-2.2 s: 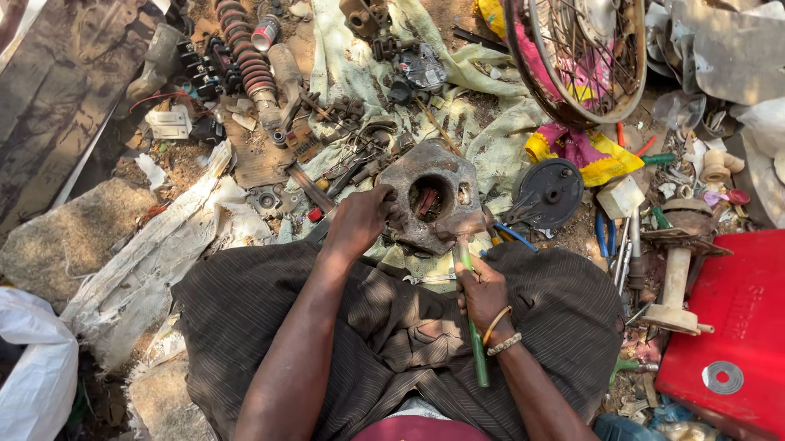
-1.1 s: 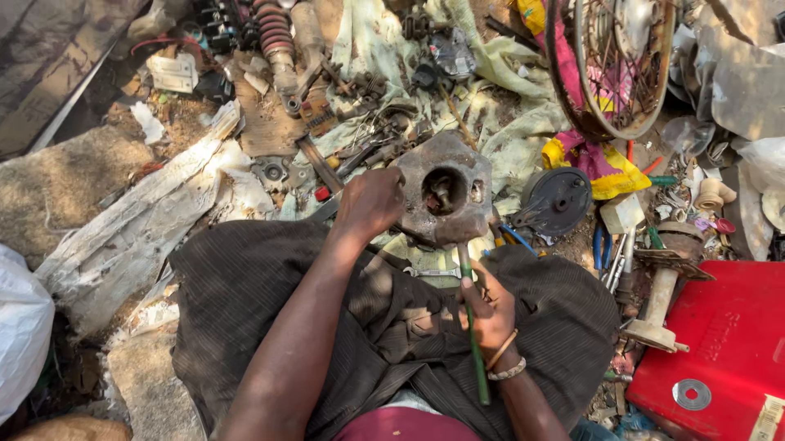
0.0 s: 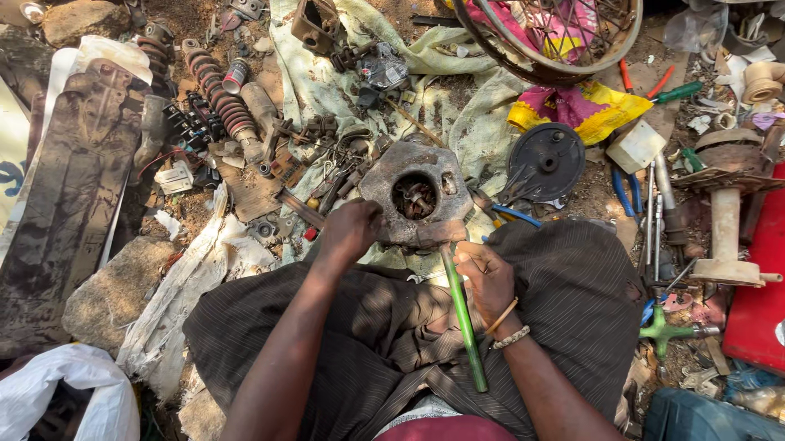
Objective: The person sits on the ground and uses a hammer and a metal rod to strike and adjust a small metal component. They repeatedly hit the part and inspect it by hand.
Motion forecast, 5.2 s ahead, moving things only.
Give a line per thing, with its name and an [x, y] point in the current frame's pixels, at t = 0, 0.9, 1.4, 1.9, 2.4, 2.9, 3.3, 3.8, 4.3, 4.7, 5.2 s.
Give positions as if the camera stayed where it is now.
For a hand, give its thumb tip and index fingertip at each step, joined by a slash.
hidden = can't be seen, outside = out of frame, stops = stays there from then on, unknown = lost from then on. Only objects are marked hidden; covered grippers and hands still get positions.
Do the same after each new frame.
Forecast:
green-handled hammer: [459, 301] [447, 314] stops
small metal bracket with shaft: [416, 198] [416, 198] [416, 198] [416, 198] hidden hidden hidden hidden [440, 236] [433, 244] [439, 249]
left hand: [382, 215]/[380, 215] [382, 253]/[391, 236] [247, 272]/[257, 258] [279, 204]/[274, 184] [404, 207]/[405, 199] [403, 203]/[401, 207] [399, 214]/[405, 211] [415, 200]/[419, 189] [431, 254]/[427, 216] [430, 278]/[412, 243] [441, 296]/[435, 271]
right hand: [463, 256]/[462, 245] [486, 269]/[479, 258] [563, 241]/[550, 230] [570, 234]/[553, 225] [558, 255]/[540, 240] [550, 261]/[533, 246] [551, 260]/[535, 244] [554, 260]/[537, 243] [475, 257]/[452, 237] [462, 267]/[457, 238] [467, 301]/[476, 256]

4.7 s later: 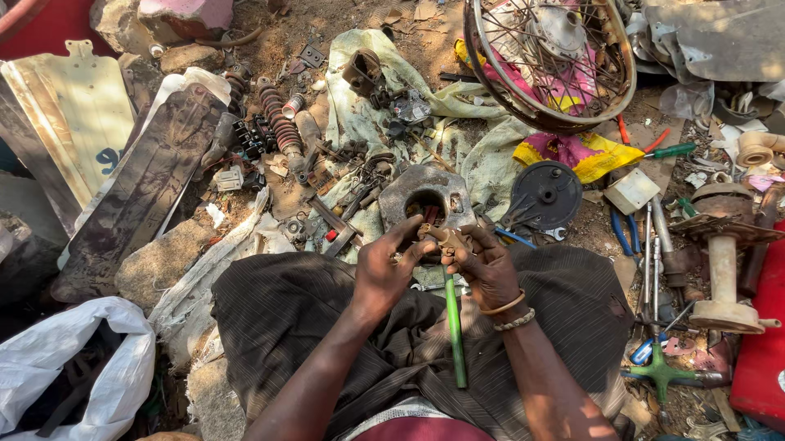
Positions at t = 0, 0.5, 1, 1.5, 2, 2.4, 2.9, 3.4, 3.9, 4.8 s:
green-handled hammer: [453, 312] [453, 312] [453, 312] [453, 312] [453, 312] [453, 312] [453, 312] [453, 312] [473, 316] [454, 316]
small metal bracket with shaft: [442, 238] [448, 240] [443, 282] [443, 267] [374, 233] [349, 259] [357, 257] [369, 256] [401, 243] [400, 235]
left hand: [430, 248]/[419, 221] [434, 253]/[433, 237] [440, 305]/[444, 287] [431, 267]/[443, 278] [367, 230]/[371, 240] [315, 241]/[339, 239] [336, 242]/[346, 242] [364, 255]/[367, 244] [408, 258]/[398, 219] [405, 247]/[391, 216]
right hand: [462, 252]/[461, 229] [459, 267]/[471, 233] [453, 313]/[457, 291] [457, 284]/[455, 269] [452, 285]/[460, 280] [472, 303]/[472, 294] [519, 285]/[521, 275] [449, 304]/[473, 290] [459, 292]/[458, 281] [441, 281]/[437, 277]

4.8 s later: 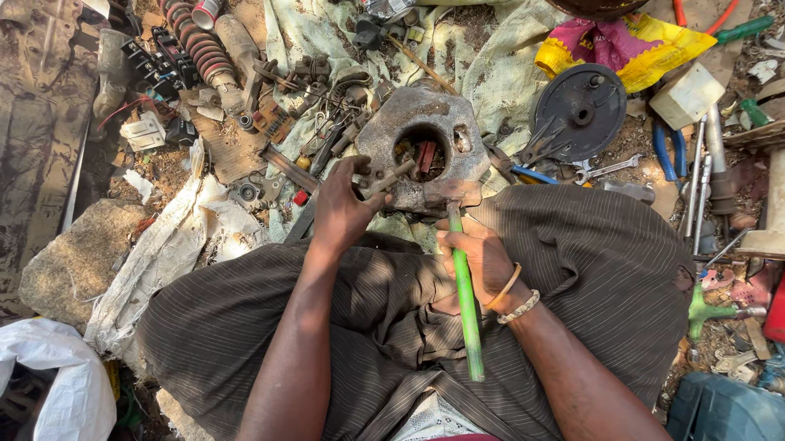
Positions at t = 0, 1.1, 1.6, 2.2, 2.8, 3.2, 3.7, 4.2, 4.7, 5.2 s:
green-handled hammer: [462, 276] [462, 283] [474, 279] [476, 280] [443, 248] [412, 231] [474, 282] [478, 279] [470, 275] [454, 288]
small metal bracket with shaft: [385, 183] [392, 189] [389, 180] [392, 179] [390, 176] [389, 176] [416, 169] [433, 161] [396, 191] [425, 209]
left hand: [394, 199]/[371, 160] [382, 185]/[375, 176] [386, 186]/[377, 175] [382, 187]/[381, 178] [371, 186]/[377, 180] [372, 195]/[376, 184] [377, 186]/[378, 182] [430, 161]/[420, 160] [395, 199]/[397, 187] [422, 215]/[420, 198]
right hand: [444, 237]/[437, 230] [441, 241]/[434, 232] [455, 238]/[444, 230] [461, 230]/[445, 231] [438, 232]/[447, 198] [410, 216]/[419, 186] [468, 229]/[459, 228] [470, 223]/[452, 222] [465, 229]/[459, 220] [445, 249]/[468, 209]

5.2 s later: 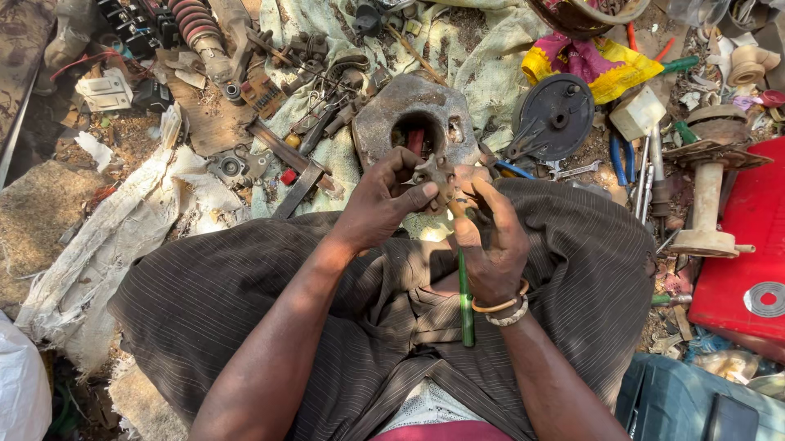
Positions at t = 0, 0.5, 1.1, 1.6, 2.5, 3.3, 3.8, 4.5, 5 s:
green-handled hammer: [464, 260] [464, 260] [464, 260] [464, 260] [465, 241] [451, 191] [458, 263] stops
small metal bracket with shaft: [439, 181] [446, 193] [432, 197] [422, 191] [386, 158] [394, 158] [418, 168] [452, 186] [451, 185]
left hand: [432, 187]/[426, 172] [432, 195]/[434, 186] [427, 198]/[438, 183] [427, 192]/[435, 183] [370, 161]/[371, 153] [375, 155]/[374, 158] [403, 170]/[398, 161] [442, 190]/[440, 176] [445, 186]/[434, 172]
right hand: [455, 222]/[478, 185] [458, 206]/[466, 190] [443, 219]/[451, 189] [442, 214]/[446, 196] [447, 215]/[445, 217] [443, 194]/[455, 164] [457, 227]/[470, 204] [436, 216]/[459, 166] [442, 211]/[461, 162]

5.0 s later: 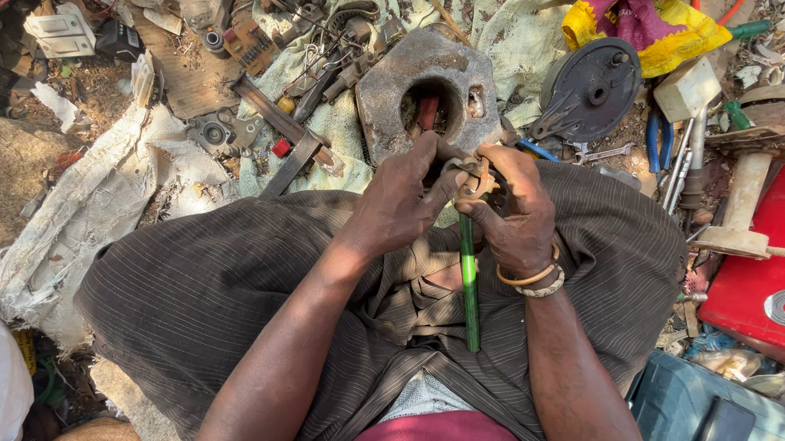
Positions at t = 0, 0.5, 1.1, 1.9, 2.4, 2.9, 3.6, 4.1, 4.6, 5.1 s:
small metal bracket with shaft: [473, 178] [474, 178] [484, 165] [478, 188] [476, 169] [487, 169] [498, 170] [497, 168] [501, 161] [502, 169]
left hand: [467, 178]/[455, 160] [480, 195]/[463, 169] [490, 211]/[465, 111] [458, 151]/[449, 98] [444, 138]/[436, 155] [454, 147]/[445, 182] [459, 148]/[452, 190] [461, 152]/[455, 182] [466, 169]/[460, 159] [469, 176]/[466, 173]
right hand: [459, 203]/[486, 148] [471, 184]/[495, 145] [486, 181]/[507, 160] [478, 183]/[492, 167] [480, 180]/[475, 146] [466, 194]/[482, 147] [499, 187]/[490, 150] [498, 180]/[491, 151] [497, 178]/[488, 151] [503, 168]/[499, 147]

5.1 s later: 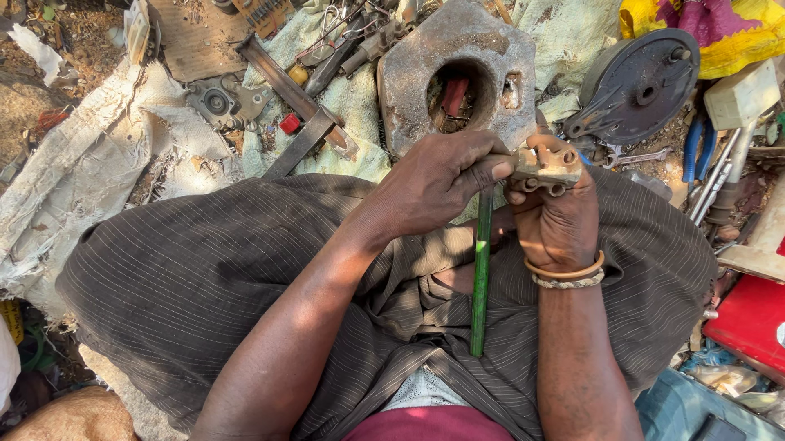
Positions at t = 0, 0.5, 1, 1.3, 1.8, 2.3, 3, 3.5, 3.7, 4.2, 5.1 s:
small metal bracket with shaft: [545, 167] [550, 170] [548, 168] [531, 210] [543, 220] [542, 219] [550, 213] [557, 211] [532, 218] [558, 261] [590, 272]
left hand: [512, 173]/[504, 167] [519, 172]/[515, 164] [510, 160]/[507, 169] [528, 212]/[534, 169] [372, 305]/[367, 234] [302, 335]/[293, 264] [301, 342]/[291, 264] [316, 337]/[304, 258] [355, 318]/[345, 236] [535, 293]/[562, 252] [556, 292]/[549, 245]
right hand: [544, 164]/[542, 140] [561, 162]/[550, 141] [556, 156]/[544, 136] [583, 206]/[545, 175] [596, 210]/[548, 204] [590, 204]/[546, 203] [604, 205]/[555, 196] [602, 206]/[558, 197] [588, 210]/[544, 196] [615, 242]/[546, 224] [599, 278]/[587, 224]

